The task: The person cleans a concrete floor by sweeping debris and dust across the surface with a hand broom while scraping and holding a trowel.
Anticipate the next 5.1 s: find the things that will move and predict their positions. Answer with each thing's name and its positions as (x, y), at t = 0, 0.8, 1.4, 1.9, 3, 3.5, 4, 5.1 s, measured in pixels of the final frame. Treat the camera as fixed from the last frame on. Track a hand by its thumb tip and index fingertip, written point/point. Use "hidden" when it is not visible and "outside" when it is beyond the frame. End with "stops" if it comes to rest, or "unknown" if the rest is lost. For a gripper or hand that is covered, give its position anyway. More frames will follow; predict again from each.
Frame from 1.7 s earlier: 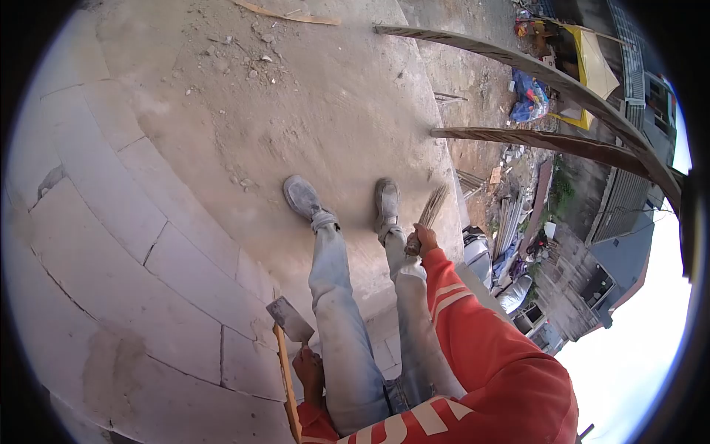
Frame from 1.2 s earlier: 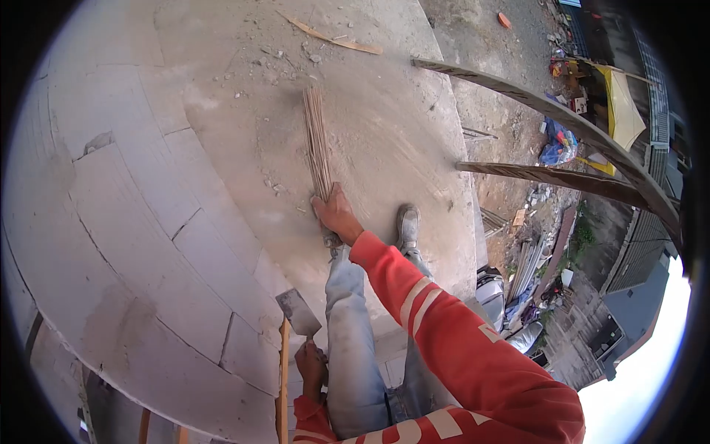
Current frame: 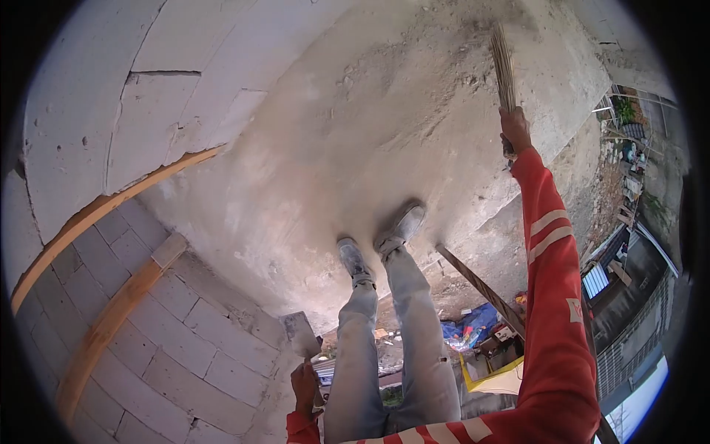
stick hand broom: (505, 89) (387, 151) (321, 203) (419, 70) (453, 98) (490, 117) (449, 209) (401, 183)
square metal trowel: (302, 339) (316, 349) (323, 340) (322, 349) (326, 342) (322, 341) (326, 339) (318, 347)
left hand: (308, 362)/(313, 371) (321, 369)/(326, 376) (329, 363)/(335, 370) (330, 371)/(337, 377) (333, 367)/(338, 375) (328, 367)/(333, 376) (332, 365)/(336, 375) (325, 369)/(332, 378)
right hand: (501, 106)/(509, 113) (396, 169)/(409, 164) (354, 235)/(364, 223) (415, 90)/(428, 98) (468, 136)/(482, 137) (519, 150)/(530, 147) (487, 227)/(493, 213) (429, 237)/(443, 229)

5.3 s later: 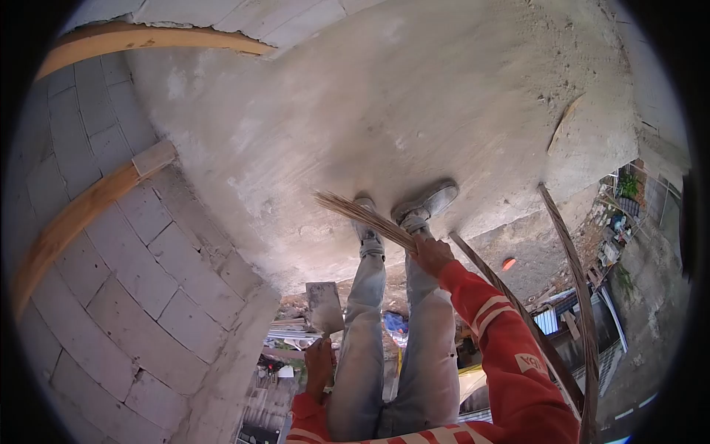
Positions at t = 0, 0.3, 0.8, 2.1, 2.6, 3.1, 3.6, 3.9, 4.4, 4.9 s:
stick hand broom: (373, 222) (493, 180) (421, 167) (570, 90) (603, 99) (555, 147) (580, 99) (513, 185) (538, 152) (585, 114)
square metal trowel: (325, 311) (310, 316) (312, 316) (403, 261) (461, 126) outside outside outside outside outside
thin curved wood strip: (561, 121) (561, 121) (561, 121) (561, 121) (561, 121) (561, 121) (561, 121) (561, 121) (561, 121) (584, 141)
left hand: (327, 340)/(332, 351) (316, 343)/(323, 354) (315, 344)/(321, 353) (407, 307)/(404, 328) (468, 173)/(459, 209) outside outside outside outside outside
right hand: (412, 252)/(422, 240) (480, 222)/(490, 221) (443, 210)/(453, 194) (575, 133)/(580, 123) (603, 132)/(606, 126) (545, 120)/(541, 131) (576, 70)/(568, 91) (510, 157)/(497, 170) (534, 119)/(523, 138) (579, 77)/(573, 97)

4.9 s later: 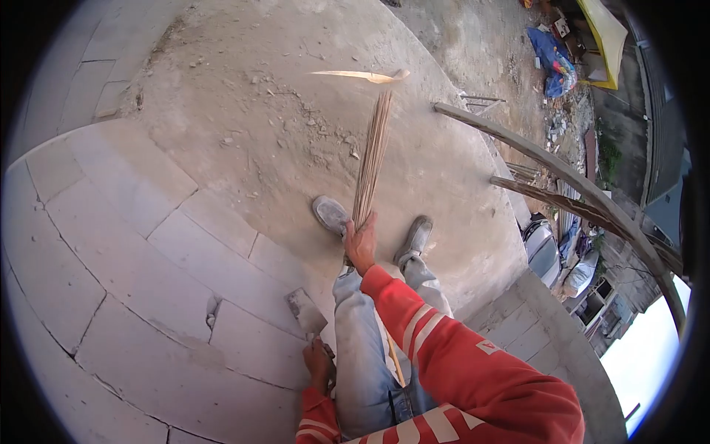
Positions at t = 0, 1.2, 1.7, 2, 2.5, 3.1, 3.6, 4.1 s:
stick hand broom: (368, 172) (371, 91) (338, 92) (398, 170) (299, 79) (342, 200) (273, 124) (317, 220)
square metal trowel: (307, 315) (365, 310) (392, 308) (391, 305) (424, 314) (428, 309) (443, 312) (441, 307)
thin curved wood strip: (361, 75) (313, 76) stops
left hand: (318, 337)/(325, 347) (385, 331)/(396, 339) (415, 324)/(429, 328) (415, 320)/(428, 322) (445, 323)/(456, 324) (448, 320)/(460, 321) (462, 320)/(472, 321) (460, 317)/(471, 318)
right hand: (350, 223)/(371, 212) (376, 137)/(388, 128) (382, 141)/(382, 116) (437, 154)/(430, 144) (342, 73)/(345, 59) (375, 186)/(371, 173) (305, 136)/(322, 121) (345, 204)/(341, 191)

